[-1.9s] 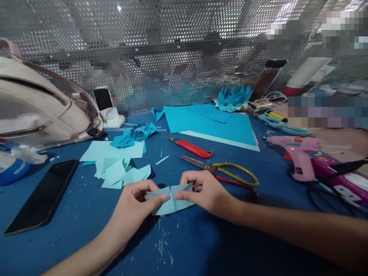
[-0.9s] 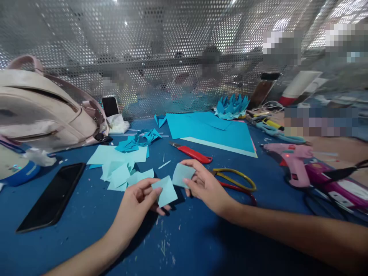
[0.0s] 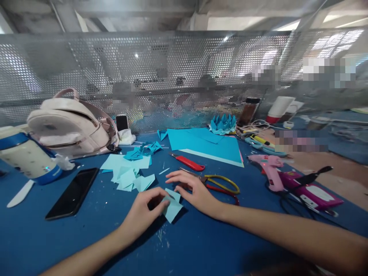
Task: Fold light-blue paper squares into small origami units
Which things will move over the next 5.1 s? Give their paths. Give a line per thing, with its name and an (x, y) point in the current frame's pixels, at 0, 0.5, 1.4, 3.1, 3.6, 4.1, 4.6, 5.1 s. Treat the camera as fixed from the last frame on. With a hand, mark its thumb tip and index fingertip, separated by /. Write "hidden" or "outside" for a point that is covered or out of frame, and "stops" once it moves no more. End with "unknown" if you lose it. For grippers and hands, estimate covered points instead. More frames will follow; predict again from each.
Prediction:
light-blue paper square: (172, 210) (171, 208) (173, 218) (173, 214) (173, 217) (175, 220) stops
left hand: (169, 200)/(170, 204) (167, 198)/(168, 192) (165, 209)/(164, 213) (158, 213)/(161, 221) (162, 213)/(162, 215) (167, 225)/(169, 221) (162, 221)/(165, 220) (160, 219)/(161, 221)
right hand: (175, 186)/(167, 185) (171, 196)/(176, 200) (173, 211)/(173, 209) (185, 205)/(195, 210) (177, 219)/(176, 211) (175, 216)/(176, 213) (174, 214)/(171, 218) (174, 217)/(172, 219)

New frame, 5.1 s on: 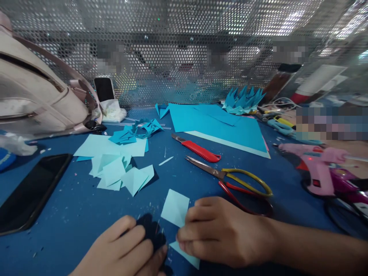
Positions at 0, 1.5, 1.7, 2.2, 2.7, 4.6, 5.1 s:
light-blue paper square: (187, 255) (184, 249) (185, 252) (187, 255) (183, 254) (189, 260) (184, 263)
left hand: (164, 256)/(166, 249) (164, 247)/(171, 242) (165, 251)/(169, 245) (167, 257)/(171, 246) outside/(176, 262) unknown
right hand: (188, 250)/(183, 249) (192, 264)/(183, 248) (193, 263)/(183, 248) (194, 258)/(183, 252) (193, 271)/(184, 255) (213, 268)/(196, 239) (196, 270)/(186, 250)

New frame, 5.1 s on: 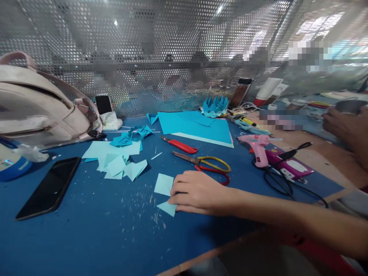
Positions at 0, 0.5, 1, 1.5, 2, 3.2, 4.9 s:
light-blue paper square: (168, 208) (168, 195) (165, 194) (170, 214) (170, 212) (168, 207) (167, 211)
right hand: (175, 208)/(170, 203) (173, 190)/(170, 197) (167, 197)/(167, 196) (173, 207)/(164, 200) (173, 207)/(170, 199) (173, 193)/(171, 196) (170, 201)/(160, 202)

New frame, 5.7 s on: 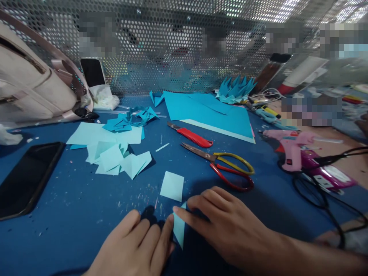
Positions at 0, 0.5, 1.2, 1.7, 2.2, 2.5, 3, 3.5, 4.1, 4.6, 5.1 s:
light-blue paper square: (179, 227) (180, 225) (179, 229) (179, 235) (178, 200) (174, 194) (172, 189) (171, 194) (170, 187) (163, 177) (148, 175)
red and yellow handled scissors: (212, 158) (212, 158) (212, 158) (212, 158) (212, 158) (212, 158) (212, 158) (212, 158) (212, 158) (214, 157) (228, 204)
left hand: (171, 237)/(173, 216) (173, 235)/(175, 217) (171, 238)/(171, 229) (174, 224)/(172, 217) (177, 186)/(171, 192) (173, 178)/(172, 185) (167, 181)/(167, 179) (169, 186)/(170, 186) (180, 192)/(170, 191) (169, 179)/(159, 172) (160, 177)/(152, 202)
right hand: (195, 218)/(177, 210) (208, 217)/(187, 204) (207, 211)/(188, 207) (180, 212)/(184, 215) (177, 187)/(177, 185) (181, 182)/(183, 185) (182, 194)/(188, 200) (177, 209)/(183, 205) (177, 197)/(184, 199) (236, 175)/(238, 170) (270, 247)/(234, 246)

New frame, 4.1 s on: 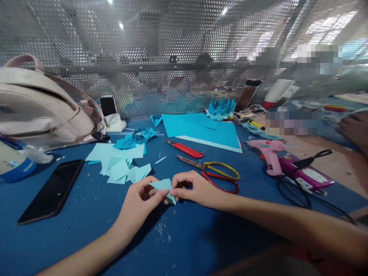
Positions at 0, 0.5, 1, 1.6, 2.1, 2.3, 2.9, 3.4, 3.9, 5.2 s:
light-blue paper square: (163, 186) (158, 180) (146, 175) (147, 182) (147, 182) (147, 183) (147, 183) (147, 183) (146, 183) (149, 189)
red and yellow handled scissors: (202, 166) (204, 167) (207, 199) (190, 219) (189, 219) (188, 219) (189, 220) (191, 220) (190, 220) (186, 221)
left hand: (170, 189)/(164, 190) (162, 180)/(156, 177) (154, 175)/(149, 194) (155, 182)/(150, 204) (156, 183)/(150, 205) (155, 184)/(151, 206) (156, 183)/(151, 203) (156, 183)/(151, 205) (156, 183)/(152, 206) (159, 189)/(153, 216)
right hand: (167, 191)/(174, 196) (221, 180)/(223, 175) (222, 213)/(212, 230) (192, 247)/(209, 256) (191, 252)/(209, 257) (192, 246)/(211, 256) (190, 247)/(209, 256) (196, 242)/(187, 235) (187, 251)/(190, 241) (188, 254)/(199, 252)

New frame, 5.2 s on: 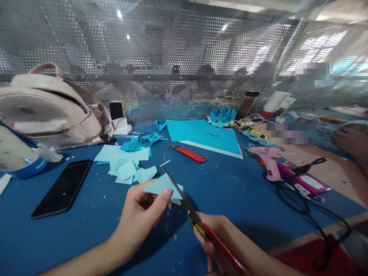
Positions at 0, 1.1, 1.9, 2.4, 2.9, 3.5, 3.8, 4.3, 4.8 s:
light-blue paper square: (162, 186) (165, 189) (164, 186) (163, 181) (148, 175) (143, 175) (144, 175) (147, 171) (165, 180)
red and yellow handled scissors: (194, 218) (194, 218) (199, 214) (215, 190) (205, 173) (209, 177) stops
thin light-blue paper strip: hidden hidden hidden hidden (157, 206) (159, 208) (160, 169) (161, 163) (163, 155)
left hand: (170, 186)/(165, 210) (175, 190)/(170, 214) (173, 186)/(166, 209) (168, 179)/(171, 200) (145, 159)/(152, 172) (138, 159)/(147, 169) (138, 159)/(148, 169) (152, 170)/(160, 179) (164, 177)/(177, 173)
right hand: (196, 246)/(204, 248) (205, 253)/(205, 253) (200, 236)/(204, 245) (211, 203)/(225, 206) (207, 186)/(203, 184) (156, 204)/(155, 203) (160, 164)/(160, 165) (150, 166)/(150, 166) (170, 178)/(165, 176)

